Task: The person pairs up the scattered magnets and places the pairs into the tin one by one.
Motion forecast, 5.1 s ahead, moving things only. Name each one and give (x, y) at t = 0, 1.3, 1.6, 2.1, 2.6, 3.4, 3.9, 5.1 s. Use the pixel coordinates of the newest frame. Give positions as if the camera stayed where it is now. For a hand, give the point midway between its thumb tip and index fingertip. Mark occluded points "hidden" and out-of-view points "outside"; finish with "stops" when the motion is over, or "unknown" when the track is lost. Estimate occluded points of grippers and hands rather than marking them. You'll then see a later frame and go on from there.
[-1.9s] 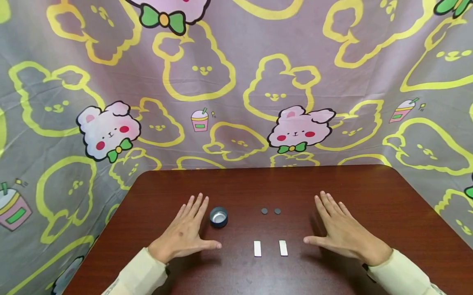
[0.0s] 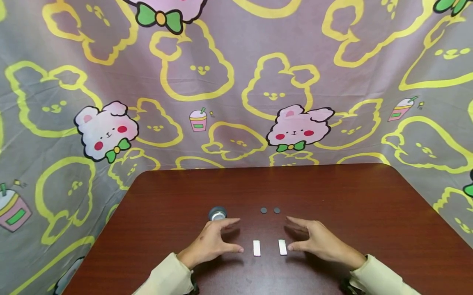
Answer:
silver rectangular magnet: (256, 247) (257, 247) (259, 247) (264, 245) stops
silver rectangular magnet: (282, 247) (282, 246) (280, 247) (276, 245) (274, 245) stops
left hand: (242, 236) (257, 248) (259, 247) (265, 247) (266, 245) (241, 220) (218, 214) (219, 217)
right hand: (287, 233) (280, 248) (278, 248) (274, 247) (273, 247) (271, 248) (272, 249) (268, 241)

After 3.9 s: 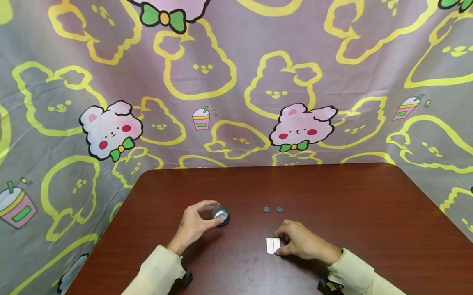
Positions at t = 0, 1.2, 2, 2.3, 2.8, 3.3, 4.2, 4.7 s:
small round dark tin: (221, 216) (221, 215) (229, 221) stops
silver rectangular magnet: (270, 246) (267, 243) (255, 226) (248, 221) (240, 217) (235, 218) (229, 220) (228, 219)
silver rectangular magnet: (277, 245) (274, 243) (262, 227) (254, 222) (245, 219) (240, 219) (234, 221) (233, 220)
left hand: (221, 213) (221, 216) (229, 222) stops
right hand: (274, 248) (271, 240) (260, 223) (254, 218) (246, 214) (241, 215) (236, 218) (235, 218)

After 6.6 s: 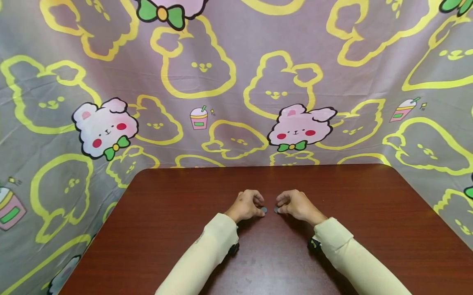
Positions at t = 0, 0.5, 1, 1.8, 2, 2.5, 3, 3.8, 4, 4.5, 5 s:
dark round magnet: (277, 210) (274, 211) (272, 211) (272, 211) (271, 211) (271, 211) (272, 210) (273, 210) (273, 210) (272, 210) (265, 208)
left hand: (265, 210) (265, 210) (266, 210) (253, 204) (245, 205) (229, 220) stops
right hand: (278, 208) (275, 209) (273, 210) (273, 212) (272, 211) (271, 212) (272, 213) (272, 208) (271, 209) (270, 210) (264, 210)

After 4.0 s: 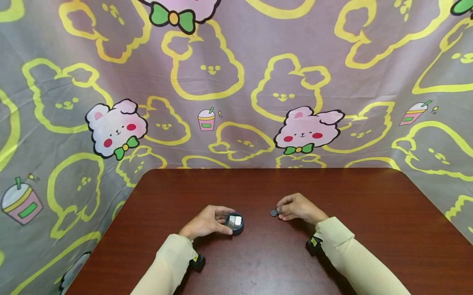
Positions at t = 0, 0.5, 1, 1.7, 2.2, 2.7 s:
dark round magnet: (273, 213) (274, 214) (267, 213) (251, 214) (243, 216) (237, 218)
dark round magnet: (279, 212) (278, 212) (271, 210) (256, 211) (247, 214) (241, 215)
right hand: (277, 211) (275, 212) (270, 211) (254, 212) (246, 215) (239, 217)

